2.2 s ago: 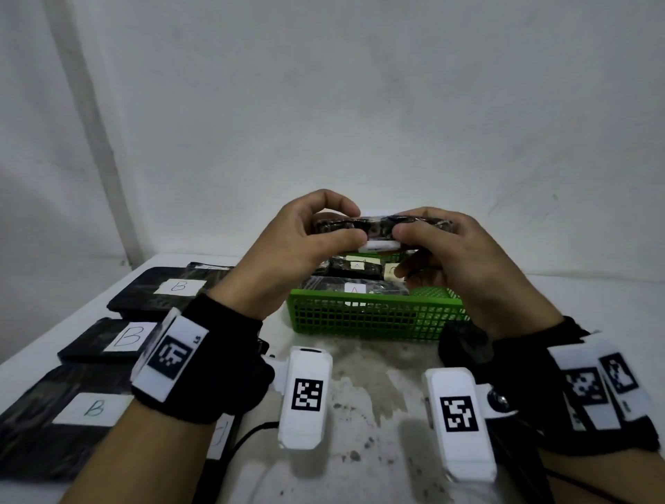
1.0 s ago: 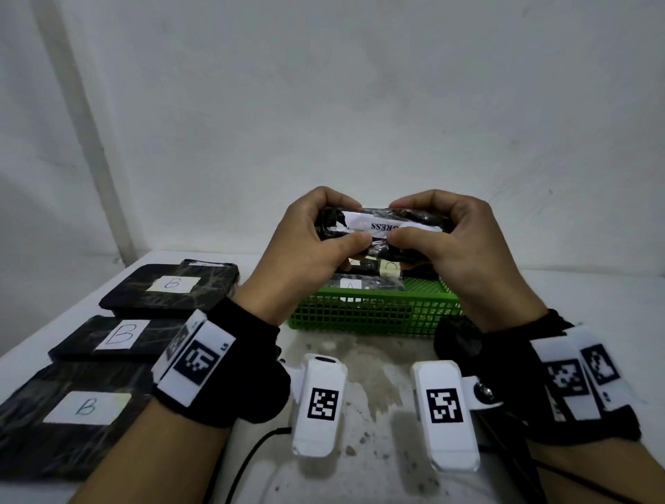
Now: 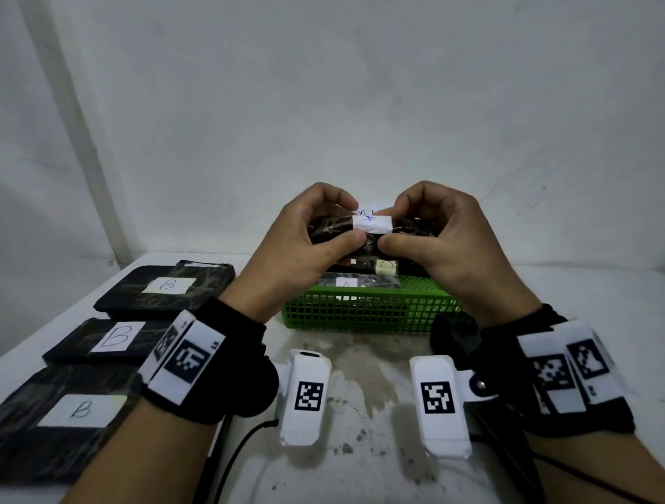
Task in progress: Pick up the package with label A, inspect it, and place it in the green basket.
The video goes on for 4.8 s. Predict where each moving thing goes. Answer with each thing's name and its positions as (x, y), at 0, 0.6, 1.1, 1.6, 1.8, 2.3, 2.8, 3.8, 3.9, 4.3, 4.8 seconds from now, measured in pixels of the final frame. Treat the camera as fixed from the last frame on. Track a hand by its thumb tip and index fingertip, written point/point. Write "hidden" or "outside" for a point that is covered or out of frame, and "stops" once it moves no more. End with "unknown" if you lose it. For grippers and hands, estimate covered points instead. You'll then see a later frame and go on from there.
small black wrapped package labeled A: (374, 231) (386, 239) (395, 237) (370, 240) (371, 232) (368, 238) (374, 228) (379, 237) (380, 235) (383, 230) (379, 229)
left hand: (362, 234)/(357, 212) (365, 239)/(367, 217) (373, 229)/(399, 238) (360, 213)/(383, 231) (359, 208)/(378, 236) (356, 209)/(376, 230) (364, 221)/(374, 210) (381, 261)/(377, 232) (380, 266)/(376, 228) (378, 260)/(379, 216) (371, 258)/(370, 217)
right hand: (376, 244)/(392, 222) (384, 241)/(403, 218) (401, 223)/(406, 179) (387, 249)/(371, 186) (383, 236)/(367, 198) (373, 246)/(388, 190) (396, 202)/(394, 171) (397, 199)/(389, 180) (405, 182)/(390, 183) (388, 208)/(366, 209) (393, 224)/(389, 194)

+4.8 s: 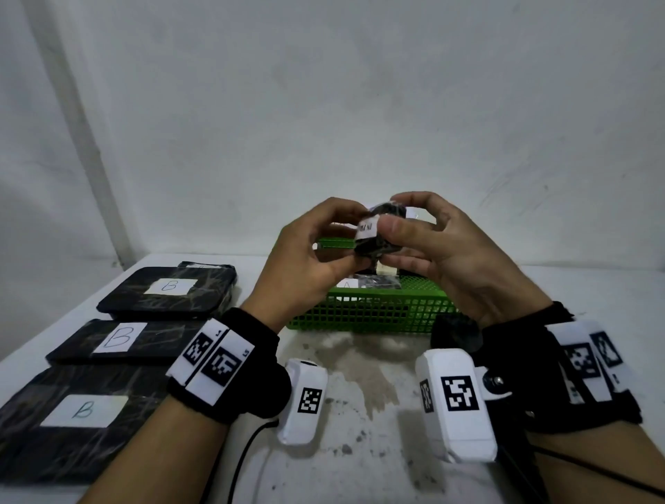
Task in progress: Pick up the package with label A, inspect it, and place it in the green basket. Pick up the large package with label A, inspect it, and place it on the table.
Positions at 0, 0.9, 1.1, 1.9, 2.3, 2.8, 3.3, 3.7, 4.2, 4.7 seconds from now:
small black wrapped package labeled A: (378, 230) (401, 223) (406, 223) (397, 232) (388, 234) (454, 216) (426, 257) (415, 280) stops
left hand: (370, 259)/(369, 218) (358, 231)/(373, 223) (379, 259)/(378, 233) (358, 248)/(358, 232) (350, 250)/(349, 238) (404, 241)/(404, 247) (401, 248)/(396, 260) (400, 253)/(390, 271) (402, 265)/(393, 277) (485, 289)/(453, 307)
right hand: (391, 225)/(388, 195) (401, 217)/(413, 179) (390, 225)/(416, 180) (404, 212)/(437, 221) (393, 211)/(427, 222) (463, 203)/(476, 178) (416, 243)/(427, 238) (418, 269)/(422, 269) (410, 272)/(409, 273) (477, 252)/(500, 270)

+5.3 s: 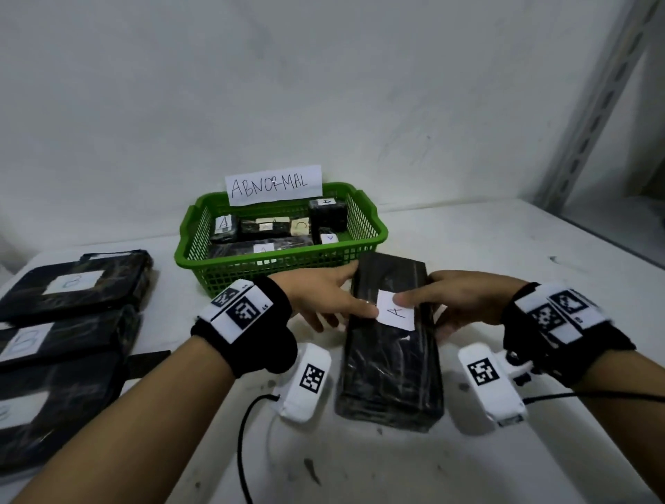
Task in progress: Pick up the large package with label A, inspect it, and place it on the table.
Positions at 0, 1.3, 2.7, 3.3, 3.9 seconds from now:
large black wrapped package labeled A: (391, 338) (272, 190) (270, 175) (278, 204) (281, 181)
left hand: (379, 311)/(373, 263) (217, 197)/(186, 171) (157, 149)/(180, 156) (205, 194)/(189, 157) (162, 150)/(199, 156)
right hand: (393, 305)/(400, 318) (293, 188)/(299, 158) (294, 165)/(314, 147) (292, 200)/(318, 125) (298, 172)/(342, 90)

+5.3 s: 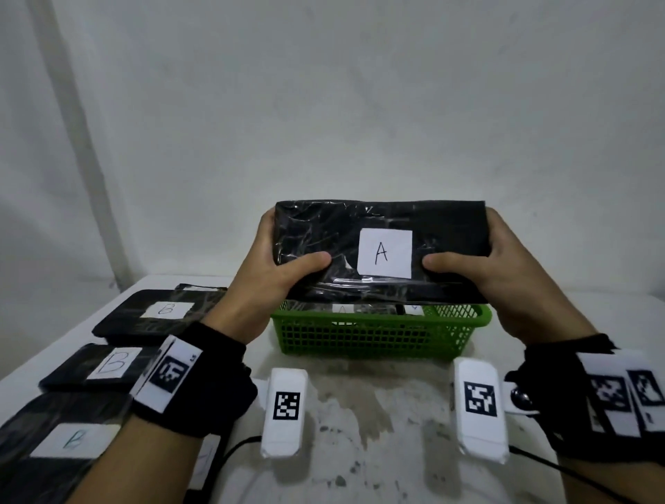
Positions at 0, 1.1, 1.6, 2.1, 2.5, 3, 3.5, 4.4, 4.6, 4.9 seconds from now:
large black wrapped package labeled A: (381, 251) (381, 244) (362, 244) (379, 226) (377, 218) (398, 247) (405, 230) (356, 266) (375, 249) (399, 245)
left hand: (327, 253)/(301, 208) (338, 216)/(370, 206) (337, 238)/(333, 222) (352, 246)/(358, 226) (349, 276)/(350, 230) (378, 305)/(367, 251) (346, 285)/(361, 226) (342, 230)/(361, 246) (354, 282)/(355, 240) (370, 311)/(372, 240)
right hand: (426, 260)/(443, 213) (375, 260)/(395, 191) (376, 249)/(380, 203) (395, 223)/(391, 246) (392, 233)/(391, 231) (386, 251)/(411, 229) (422, 183)/(399, 193) (364, 267)/(359, 212) (387, 233)/(406, 200) (396, 243)/(400, 215)

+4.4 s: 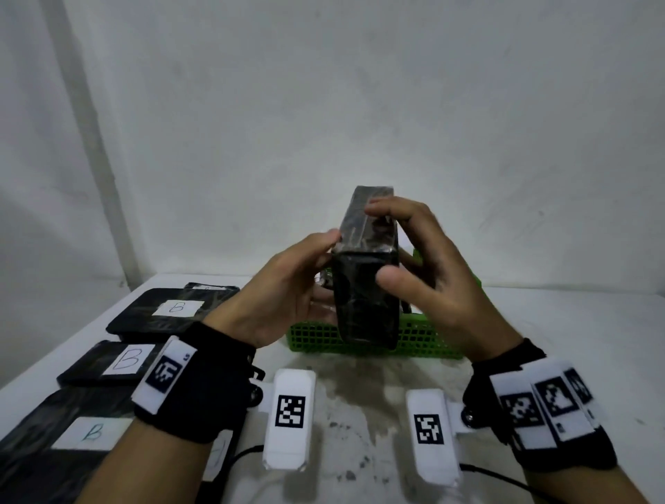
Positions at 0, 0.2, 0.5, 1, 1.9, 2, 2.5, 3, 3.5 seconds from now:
large black wrapped package labeled A: (367, 265) (385, 248) (409, 245) (377, 228) (393, 247) (396, 254) (409, 231) (295, 338) (297, 456)
left hand: (353, 230)/(371, 246) (365, 281)/(365, 239) (381, 309)/(382, 240) (364, 268)/(364, 219) (401, 267)/(369, 191) (406, 272)/(374, 206) (327, 223)/(322, 197) (178, 288)/(204, 273) (252, 499)/(241, 495)
right hand: (376, 266)/(370, 212) (397, 234)/(414, 201) (406, 243)/(408, 215) (363, 276)/(431, 164) (385, 277)/(427, 178) (387, 278)/(426, 182) (437, 312)/(472, 184) (334, 419)/(345, 308) (365, 418)/(301, 371)

